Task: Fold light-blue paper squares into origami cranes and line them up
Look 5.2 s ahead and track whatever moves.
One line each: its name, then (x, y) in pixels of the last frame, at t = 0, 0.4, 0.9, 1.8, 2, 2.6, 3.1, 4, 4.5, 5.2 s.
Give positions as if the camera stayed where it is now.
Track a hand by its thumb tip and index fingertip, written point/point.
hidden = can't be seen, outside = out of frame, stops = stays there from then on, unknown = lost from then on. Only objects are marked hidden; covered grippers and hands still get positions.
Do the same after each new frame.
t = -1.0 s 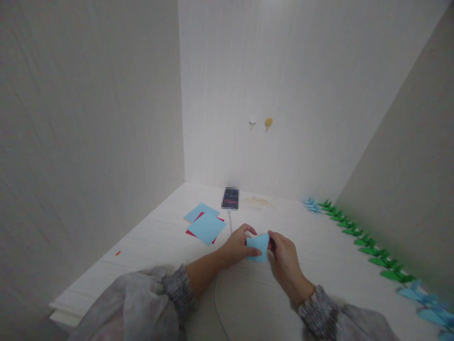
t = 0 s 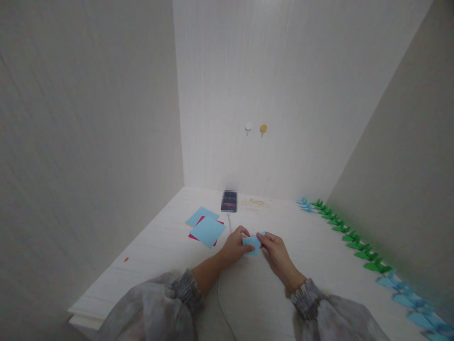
folded light-blue origami paper: (253, 245) (255, 244) (253, 245) (254, 249) (253, 244) (252, 238) (253, 232) (253, 237) (255, 236) (257, 239)
left hand: (256, 249)/(249, 237) (257, 250)/(250, 239) (255, 250)/(248, 239) (254, 255)/(252, 240) (256, 250)/(249, 237) (250, 236)/(246, 232) (246, 230)/(246, 225) (252, 246)/(249, 229) (252, 244)/(250, 227) (254, 250)/(251, 229)

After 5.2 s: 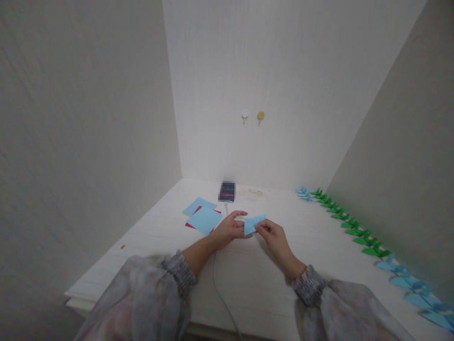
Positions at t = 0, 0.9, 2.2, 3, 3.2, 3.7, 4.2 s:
right hand: (256, 225)/(256, 231) (257, 226)/(256, 229) (256, 226)/(257, 229) (257, 226)/(257, 227) (256, 226)/(259, 226) (254, 228)/(262, 220) (258, 224)/(264, 218)

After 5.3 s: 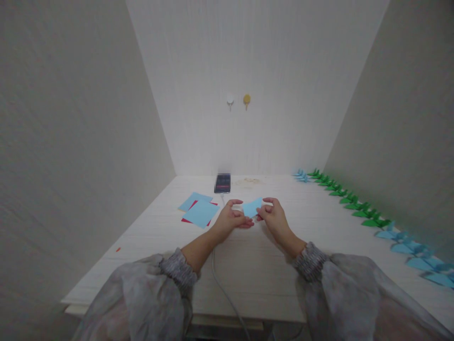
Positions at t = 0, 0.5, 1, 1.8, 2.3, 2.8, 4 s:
folded light-blue origami paper: (252, 208) (253, 208) (253, 215) (250, 217) (251, 220) stops
left hand: (250, 218)/(243, 203) (248, 220)/(242, 205) (245, 216)/(240, 207) (244, 211)/(239, 202) (244, 208)/(242, 207) stops
right hand: (257, 208)/(264, 201) (258, 207)/(266, 197) (254, 215)/(255, 209) (251, 213)/(249, 217) (254, 214)/(245, 208) (254, 216)/(243, 208) (252, 219)/(241, 211)

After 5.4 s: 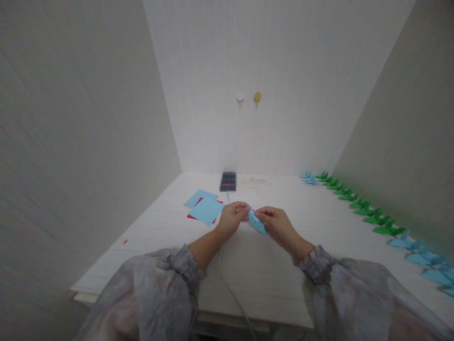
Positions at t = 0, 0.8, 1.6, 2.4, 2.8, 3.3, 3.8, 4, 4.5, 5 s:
left hand: (252, 208)/(250, 208) (253, 210)/(251, 209) (253, 211)/(251, 209) (249, 205)/(247, 206) (249, 206)/(249, 206) (253, 209)/(247, 202) (252, 208)/(242, 202) (251, 207)/(240, 201) (253, 210)/(244, 204) (246, 203)/(241, 197)

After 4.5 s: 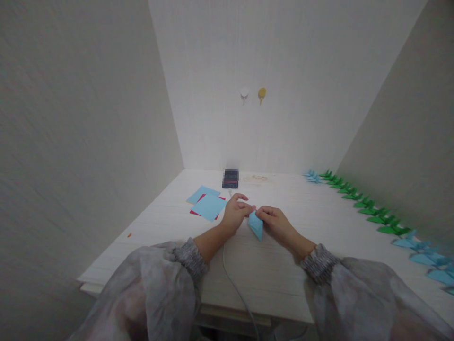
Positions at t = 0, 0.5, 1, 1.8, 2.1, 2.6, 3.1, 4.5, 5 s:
folded light-blue origami paper: (255, 224) (251, 216) (257, 222) (259, 225) (259, 217) stops
left hand: (256, 207)/(247, 201) (249, 200)/(244, 194) (254, 203)/(253, 197) (255, 205)/(249, 198) (251, 201)/(242, 197) (255, 207)/(251, 203) stops
right hand: (256, 213)/(256, 219) (257, 211)/(256, 219) (253, 218)/(257, 225) (254, 221)/(259, 225) (256, 215)/(258, 221) (258, 211)/(258, 215) (260, 212)/(256, 207) (265, 208)/(259, 202) (265, 210)/(261, 207)

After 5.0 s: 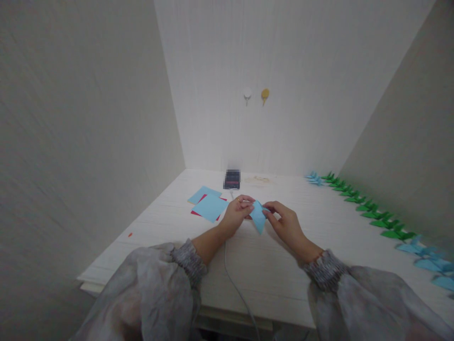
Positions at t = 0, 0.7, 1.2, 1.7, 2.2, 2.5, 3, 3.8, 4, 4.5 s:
left hand: (256, 207)/(254, 202) (255, 207)/(253, 201) (258, 216)/(254, 200) (261, 218)/(255, 201) (260, 216)/(254, 200) (260, 215)/(254, 203) (257, 213)/(261, 208) (261, 218)/(265, 215) (262, 220)/(266, 214) (263, 220)/(266, 209)
right hand: (266, 212)/(262, 209) (262, 215)/(262, 211) (262, 214)/(264, 213) (259, 216)/(258, 214) (259, 217)/(253, 212) (260, 216)/(253, 214) (261, 214)/(257, 213) (262, 221)/(258, 219) (261, 226)/(261, 221) (260, 228)/(263, 229)

